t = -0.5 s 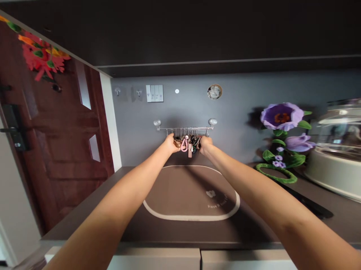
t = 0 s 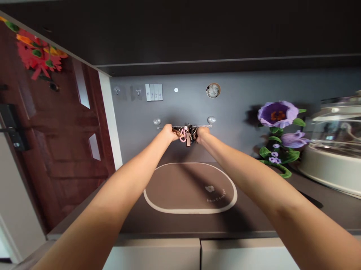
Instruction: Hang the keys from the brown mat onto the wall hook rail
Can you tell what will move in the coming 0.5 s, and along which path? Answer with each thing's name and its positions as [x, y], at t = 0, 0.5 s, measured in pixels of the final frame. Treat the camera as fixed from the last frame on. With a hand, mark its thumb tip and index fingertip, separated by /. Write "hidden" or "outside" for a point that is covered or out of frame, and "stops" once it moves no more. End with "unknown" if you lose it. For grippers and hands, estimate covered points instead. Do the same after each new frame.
bunch of keys with keychains: [186, 134] [184, 175]
right hand: [198, 127]/[194, 127] [204, 160]/[203, 161]

